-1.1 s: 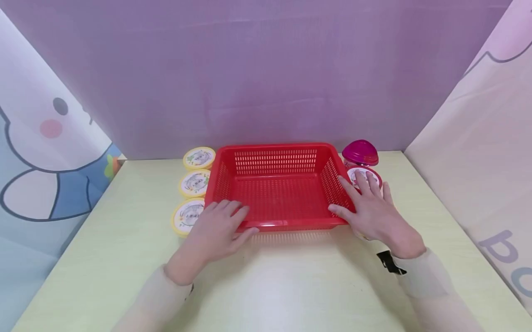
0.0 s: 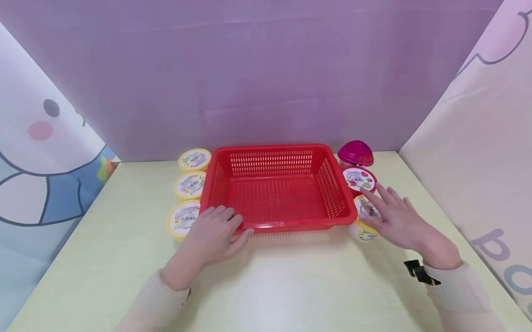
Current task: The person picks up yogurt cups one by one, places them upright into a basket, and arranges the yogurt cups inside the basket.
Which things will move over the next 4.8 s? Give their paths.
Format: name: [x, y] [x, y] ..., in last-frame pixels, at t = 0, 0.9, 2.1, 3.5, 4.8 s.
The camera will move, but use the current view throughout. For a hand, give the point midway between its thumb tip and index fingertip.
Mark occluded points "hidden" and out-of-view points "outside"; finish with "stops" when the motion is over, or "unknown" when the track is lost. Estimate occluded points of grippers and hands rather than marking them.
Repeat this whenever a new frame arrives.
yogurt cup with yellow-rimmed lid: [366, 218] [366, 218] [376, 209] [373, 191] [332, 182]
right hand: [358, 205] [353, 217] [363, 205] [362, 186] [324, 181]

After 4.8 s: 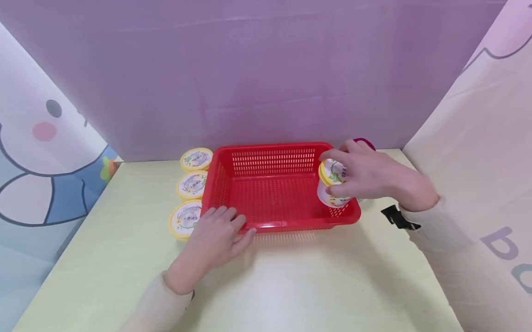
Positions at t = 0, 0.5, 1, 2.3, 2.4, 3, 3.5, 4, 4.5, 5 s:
yogurt cup with yellow-rimmed lid: [335, 182] [323, 187] [312, 190] [285, 200] [283, 201] stops
right hand: [326, 180] [314, 185] [302, 188] [273, 205] [271, 205] [268, 207] [268, 208] [260, 203] unknown

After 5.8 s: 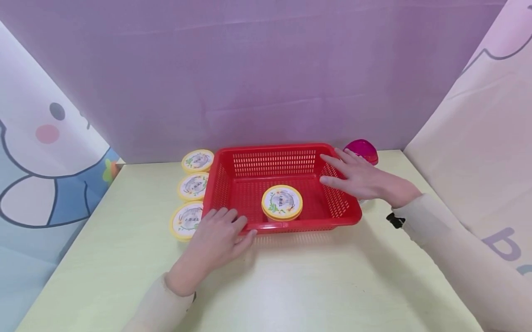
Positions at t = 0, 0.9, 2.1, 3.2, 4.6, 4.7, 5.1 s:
yogurt cup with red-rimmed lid: [363, 182] [363, 182] [361, 183] [361, 187] [367, 193] [368, 192] [370, 189]
right hand: [321, 169] [345, 169] [351, 182] [349, 189] [353, 194] [354, 193] [359, 189]

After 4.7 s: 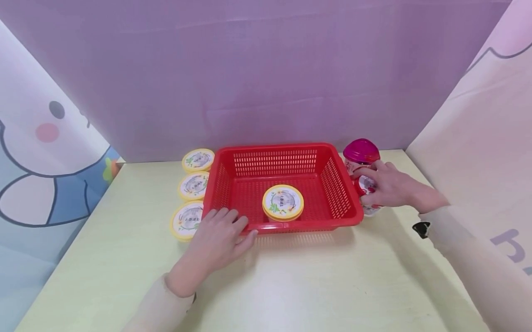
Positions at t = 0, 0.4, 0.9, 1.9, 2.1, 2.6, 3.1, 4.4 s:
yogurt cup with red-rimmed lid: [370, 193] [372, 190] [374, 183] [369, 173] [363, 175] [349, 179] [338, 179] [321, 198]
right hand: [356, 193] [361, 189] [365, 181] [360, 173] [354, 174] [339, 178] [328, 179] [311, 199]

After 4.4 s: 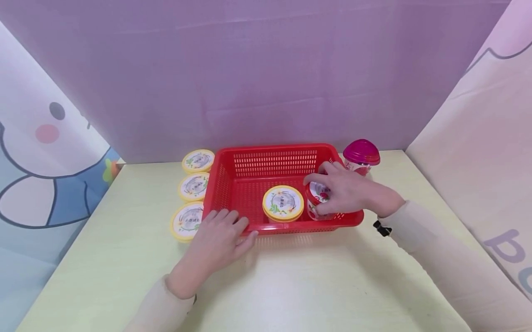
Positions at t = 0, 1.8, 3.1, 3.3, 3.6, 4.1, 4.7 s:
right hand: [311, 200] [306, 205] [301, 203] [301, 197] [302, 191] [308, 182] [317, 171]

